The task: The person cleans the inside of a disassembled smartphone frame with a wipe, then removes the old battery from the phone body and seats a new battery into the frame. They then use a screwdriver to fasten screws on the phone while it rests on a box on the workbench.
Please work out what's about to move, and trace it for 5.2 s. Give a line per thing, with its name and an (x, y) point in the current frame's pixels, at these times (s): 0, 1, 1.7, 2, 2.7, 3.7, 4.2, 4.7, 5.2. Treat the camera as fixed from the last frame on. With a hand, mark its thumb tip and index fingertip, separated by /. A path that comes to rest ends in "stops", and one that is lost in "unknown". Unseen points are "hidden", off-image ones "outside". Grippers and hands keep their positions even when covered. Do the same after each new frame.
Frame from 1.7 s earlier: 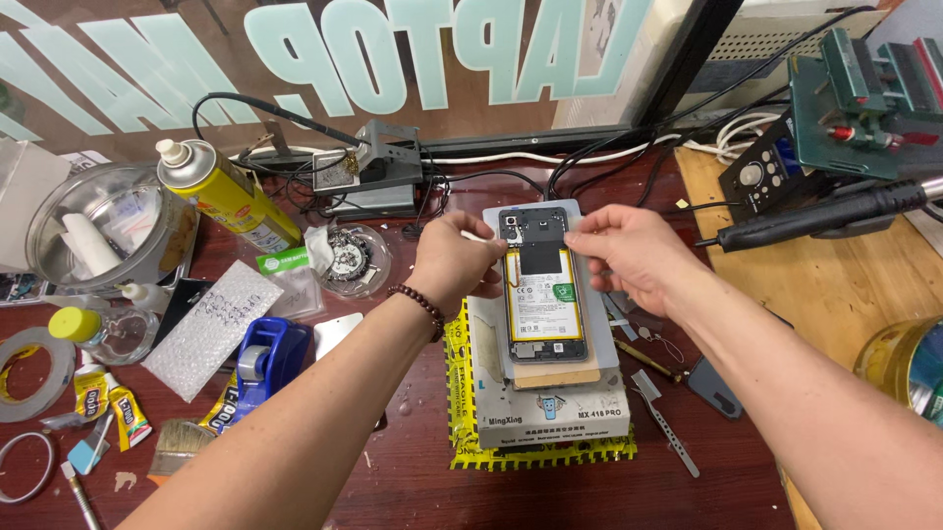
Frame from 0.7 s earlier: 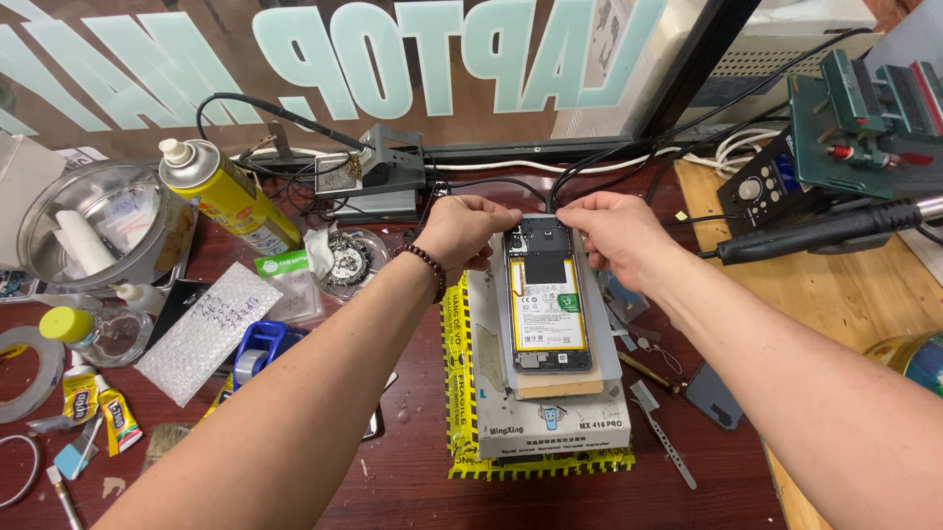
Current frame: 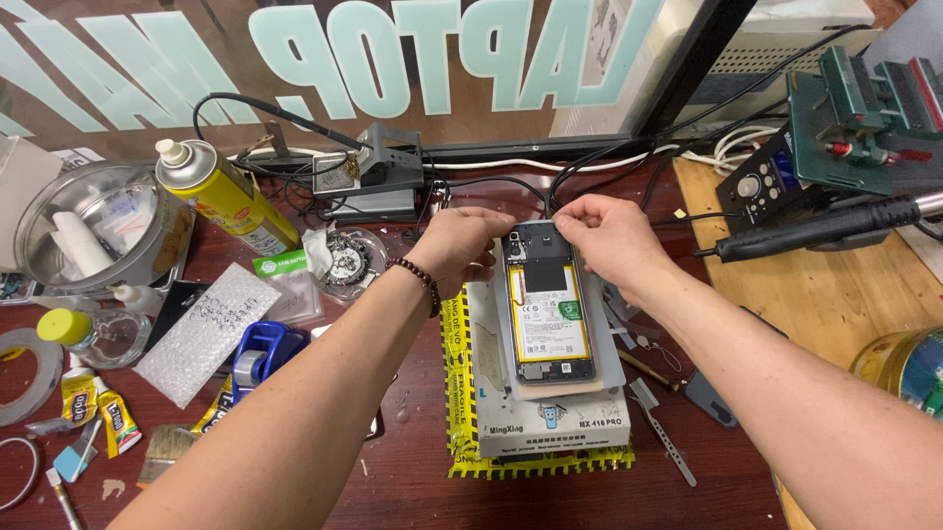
opened smartphone with exposed battery: (547, 302) (546, 315) (548, 325) (549, 329) (553, 327) (573, 310) (651, 291) (548, 269) (537, 275)
left hand: (511, 221)/(513, 229) (493, 239)/(487, 231) (517, 342)/(501, 314) (537, 400)/(505, 315) (548, 408)/(501, 319) (503, 328)/(506, 333) (504, 316)/(494, 312) (524, 234)/(559, 224) (516, 238)/(543, 224)
right hand: (558, 222)/(552, 226) (537, 237)/(570, 221) (578, 364)/(593, 342) (581, 406)/(591, 367) (588, 396)/(604, 363) (558, 331)/(574, 289) (685, 300)/(646, 272) (605, 288)/(609, 204) (592, 294)/(576, 230)

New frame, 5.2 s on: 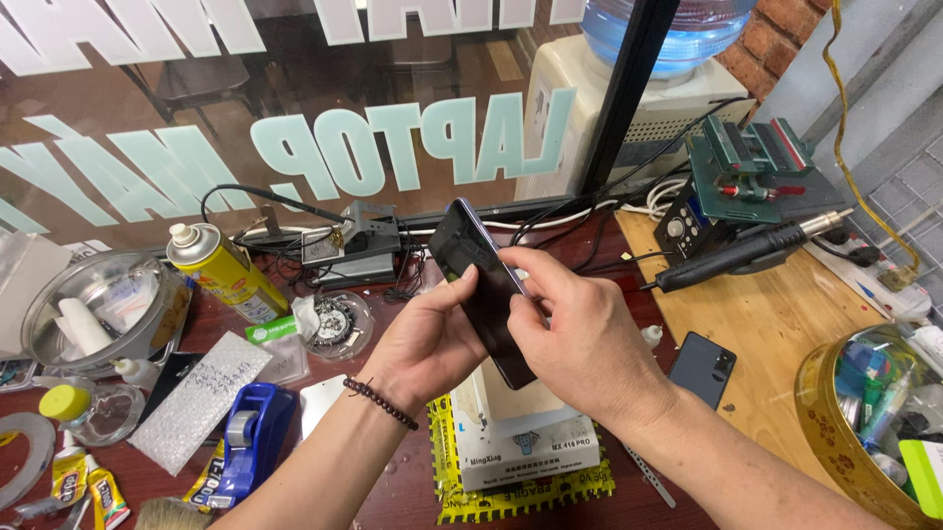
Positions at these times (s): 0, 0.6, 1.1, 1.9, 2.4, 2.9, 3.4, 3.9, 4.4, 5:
left hand: (467, 270)/(489, 260) (472, 263)/(498, 261) (470, 269)/(497, 268) (470, 276)/(495, 279) (472, 279)/(493, 281) (470, 276)/(494, 281) (471, 279)/(494, 283) (471, 277)/(496, 282) (475, 276)/(499, 279) (479, 278)/(504, 280)

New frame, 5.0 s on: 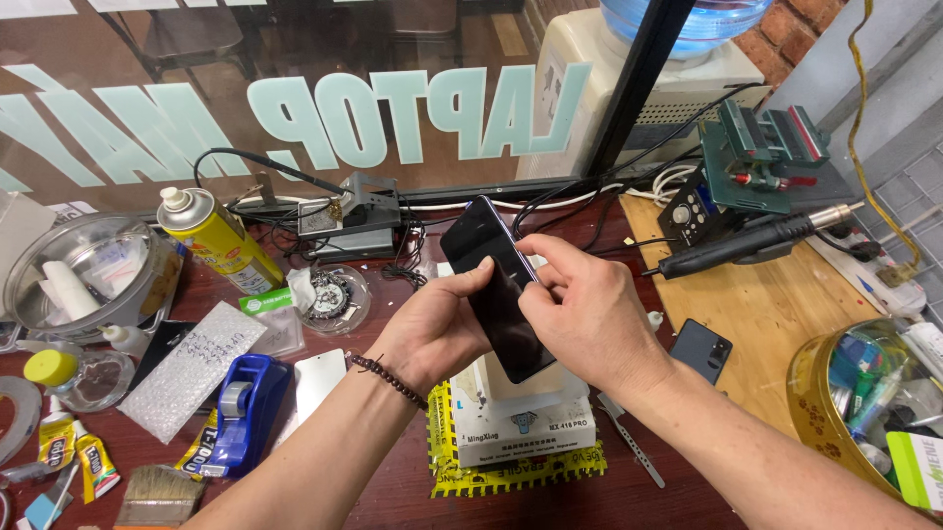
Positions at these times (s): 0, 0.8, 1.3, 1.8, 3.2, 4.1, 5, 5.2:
opened smartphone with exposed battery: (497, 289) (468, 287) (518, 314) (511, 322) stops
gold precision screwdriver: hidden hidden (608, 380) hidden hidden (703, 332) (682, 308) (669, 263)
left hand: (486, 259)/(511, 262) (473, 238)/(498, 264) (493, 317)/(489, 300) (486, 331)/(470, 307) (440, 325)/(439, 329) (630, 319)/(611, 295) (618, 322)/(622, 314) (578, 281)/(577, 285)
right hand: (535, 285)/(518, 247) (468, 335)/(476, 308) (536, 289)/(528, 286) (524, 304)/(541, 294) (607, 374)/(600, 366) (705, 294)/(687, 283) (678, 273)/(664, 267) (693, 263)/(657, 249)

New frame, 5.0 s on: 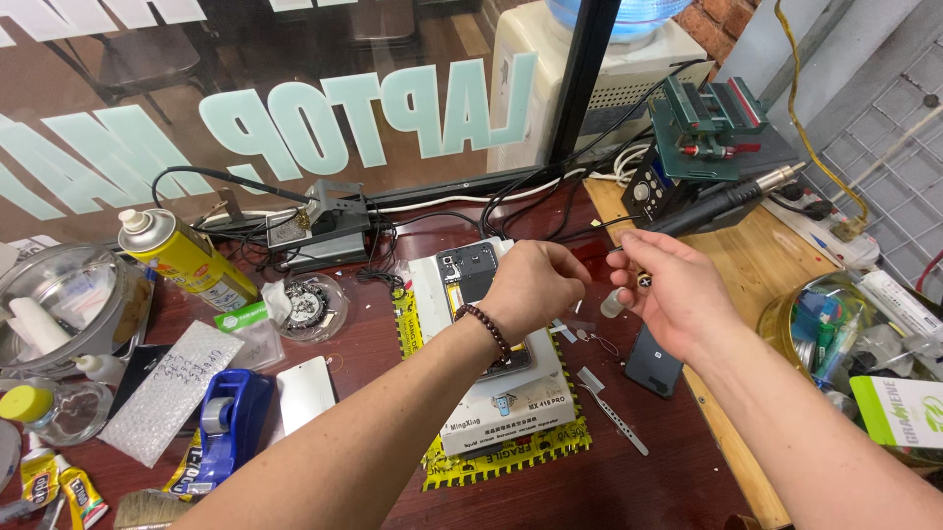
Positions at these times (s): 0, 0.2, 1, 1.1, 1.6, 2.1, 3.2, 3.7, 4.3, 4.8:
gold precision screwdriver: (638, 271) (620, 229) (547, 231) (546, 230) (531, 220) (477, 201) (460, 233) (453, 233) (449, 230) hidden
left hand: (580, 291)/(584, 284) (538, 255)/(539, 260) (426, 295)/(428, 291) (427, 294)/(426, 294) (398, 277)/(392, 269) (413, 251)/(421, 245) (444, 283)/(434, 275) (446, 285)/(435, 274) (422, 294)/(419, 287) (423, 292)/(425, 291)
right hand: (630, 238)/(618, 235) (641, 226)/(608, 218) (544, 220)/(524, 232) (545, 220)/(526, 233) (520, 215)/(531, 190) (464, 198)/(490, 140) (455, 235)/(455, 188) (446, 240)/(439, 193) (429, 228)/(431, 215) (438, 244)/(423, 231)

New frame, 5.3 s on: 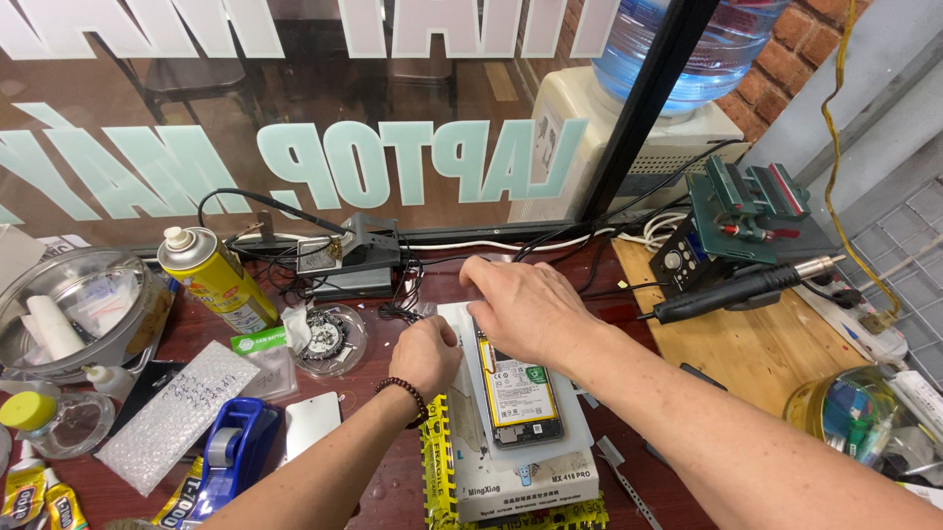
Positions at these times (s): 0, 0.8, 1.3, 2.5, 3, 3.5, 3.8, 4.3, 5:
gold precision screwdriver: hidden (494, 301) (553, 293) (520, 282) (511, 294) (517, 277) (513, 275) (493, 266) (488, 274)
left hand: (456, 353)/(449, 346) (450, 362)/(446, 347) (459, 354)/(457, 352) (440, 314)/(448, 325) (449, 329)/(454, 342) (451, 310)/(459, 327) (447, 307)/(454, 323) (466, 301)/(472, 299) (449, 321)/(474, 307)
right hand: (480, 307)/(475, 283) (486, 307)/(469, 277) (547, 289)/(545, 266) (519, 275)/(521, 243) (509, 299)/(504, 262) (515, 271)/(512, 240) (511, 270)/(508, 239) (496, 257)/(486, 235) (489, 268)/(480, 247)

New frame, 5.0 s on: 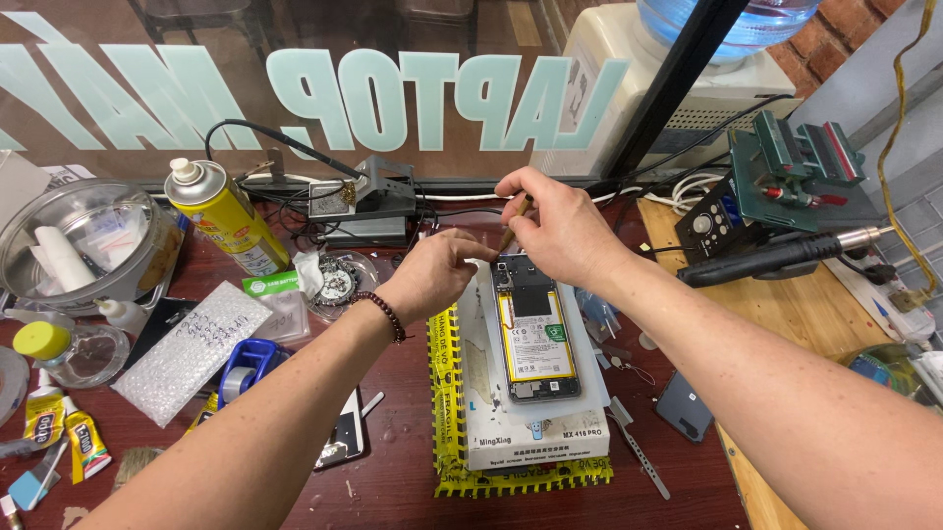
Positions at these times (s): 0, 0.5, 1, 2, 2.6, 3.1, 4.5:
gold precision screwdriver: (514, 224) (515, 217) (512, 218) hidden (554, 238) (582, 258) (560, 249)
left hand: (468, 272)/(495, 259) (476, 269)/(473, 250) (500, 300)/(475, 254) (465, 295)/(459, 283) (474, 303)/(473, 301) (473, 302)/(469, 292) (473, 271)/(485, 256)
right hand: (516, 217)/(508, 194) (501, 223)/(507, 203) (507, 221)/(498, 200) (505, 222)/(503, 206) (545, 234)/(546, 213) (577, 254)/(580, 227) (550, 244)/(551, 216)

